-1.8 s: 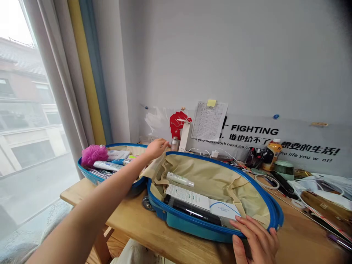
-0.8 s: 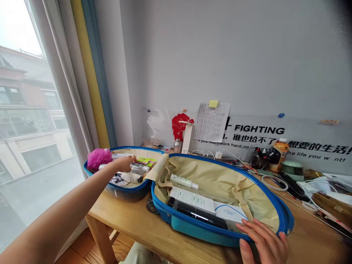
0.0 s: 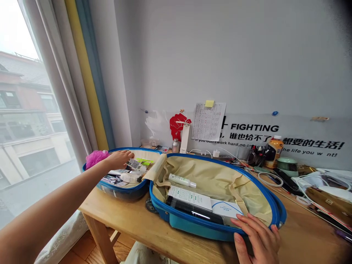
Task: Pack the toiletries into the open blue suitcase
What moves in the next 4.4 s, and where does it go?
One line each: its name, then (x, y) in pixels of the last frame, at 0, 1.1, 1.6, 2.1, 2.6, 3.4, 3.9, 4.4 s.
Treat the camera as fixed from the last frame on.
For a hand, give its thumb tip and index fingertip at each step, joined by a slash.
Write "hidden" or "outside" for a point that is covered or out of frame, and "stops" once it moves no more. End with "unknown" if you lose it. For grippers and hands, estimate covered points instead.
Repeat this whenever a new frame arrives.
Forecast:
clear bottle with white cap: (135, 164) (186, 176) stops
white tube with blue print: (106, 169) (106, 169) (106, 169) (106, 169) (106, 169) (114, 169) (126, 147) (193, 170)
left hand: (124, 166)/(132, 160) (179, 176)/(180, 170) (179, 175)/(179, 171) (180, 176)/(180, 173) (150, 157)/(150, 151) (106, 174)/(114, 167) (117, 150)/(119, 143) (185, 173)/(186, 163)

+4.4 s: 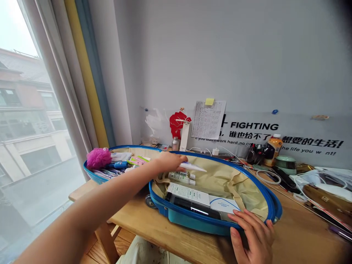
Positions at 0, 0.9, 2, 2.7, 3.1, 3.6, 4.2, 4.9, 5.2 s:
white tube with blue print: (191, 166) (209, 184) (213, 187) stops
small off-white bottle: (130, 170) (130, 170) (133, 172) (163, 155) (185, 182) (182, 183) stops
slim pink and green packet: (141, 159) (141, 159) (141, 159) (141, 159) (141, 159) (141, 159) (141, 159) (138, 157) (181, 162)
left hand: (185, 170)/(185, 161) (200, 184)/(197, 177) (130, 170)/(138, 169) (158, 160)/(161, 155) (179, 184)/(182, 179) (184, 174)/(184, 175) (135, 162)/(135, 159) (137, 155)/(137, 152) (173, 163)/(177, 159)

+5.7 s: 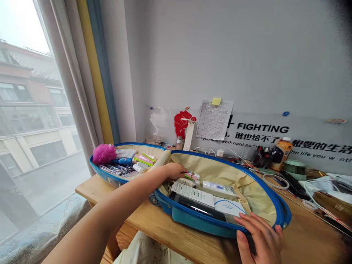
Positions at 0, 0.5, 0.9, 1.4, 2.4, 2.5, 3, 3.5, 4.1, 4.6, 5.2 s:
slim lime-green packet: (143, 160) (143, 160) (143, 160) (144, 157) (188, 178) stops
thin dark makeup pencil: hidden hidden hidden (148, 157) (148, 157) (148, 157) (148, 158) (148, 158) (186, 160) (185, 173) (186, 174)
left hand: (185, 178)/(186, 173) (178, 157)/(179, 152) (143, 160)/(142, 156) (138, 155)/(140, 154) (182, 176)/(181, 172) (183, 175)/(182, 172) (153, 158)/(153, 154) (149, 161)/(148, 157) (186, 163)/(184, 160) (183, 174)/(184, 169) (161, 155)/(160, 149)

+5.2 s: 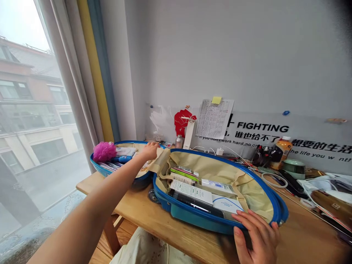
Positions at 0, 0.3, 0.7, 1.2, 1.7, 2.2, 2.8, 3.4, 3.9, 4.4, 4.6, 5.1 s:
small beige cosmetic tube: (150, 156) (151, 156) (175, 147) (184, 161) (187, 167) (186, 167) (186, 167) (186, 167) hidden hidden hidden hidden
short white squeeze tube: (142, 157) (142, 157) (142, 157) (142, 157) (142, 157) (142, 157) (145, 158) (182, 151) (185, 167) stops
left hand: (161, 153)/(160, 147) (153, 158)/(153, 154) (174, 152)/(175, 146) (182, 163)/(183, 160) (185, 167)/(185, 163) (177, 153)/(178, 148) (147, 159)/(147, 155) (177, 155)/(177, 150) (183, 166)/(183, 162) (153, 157)/(153, 155) (146, 165)/(145, 163) (147, 160)/(147, 156)

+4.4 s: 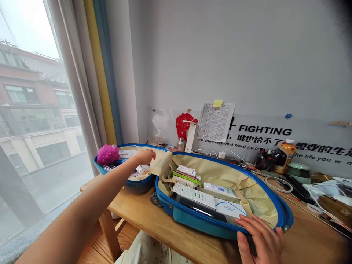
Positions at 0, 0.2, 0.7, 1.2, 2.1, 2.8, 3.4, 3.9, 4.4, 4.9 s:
slim small white tube: (145, 167) (145, 167) (147, 161) (186, 171) (187, 174) (187, 174) hidden hidden hidden hidden
white stick bottle with dark band: (140, 169) (140, 169) (140, 169) (140, 169) (140, 169) (152, 147) (185, 175) stops
blue spray bottle: (123, 161) (123, 161) (123, 161) (123, 161) (123, 161) (123, 161) (123, 161) (123, 161) (123, 161) (130, 156)
left hand: (155, 160)/(155, 158) (148, 168)/(147, 165) (149, 163)/(149, 159) (181, 172)/(181, 167) (150, 157)/(151, 158) (150, 151)/(151, 149) (180, 175)/(182, 171) (181, 167)/(184, 165) (133, 161)/(131, 157) (133, 159)/(131, 154)

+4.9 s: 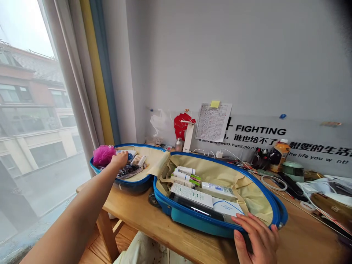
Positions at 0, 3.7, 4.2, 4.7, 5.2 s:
blue spray bottle: (128, 157) (186, 186) stops
left hand: (131, 160)/(129, 155) (159, 161)/(157, 156) (208, 172)/(207, 169) (210, 167)/(207, 165) (182, 155)/(180, 153)

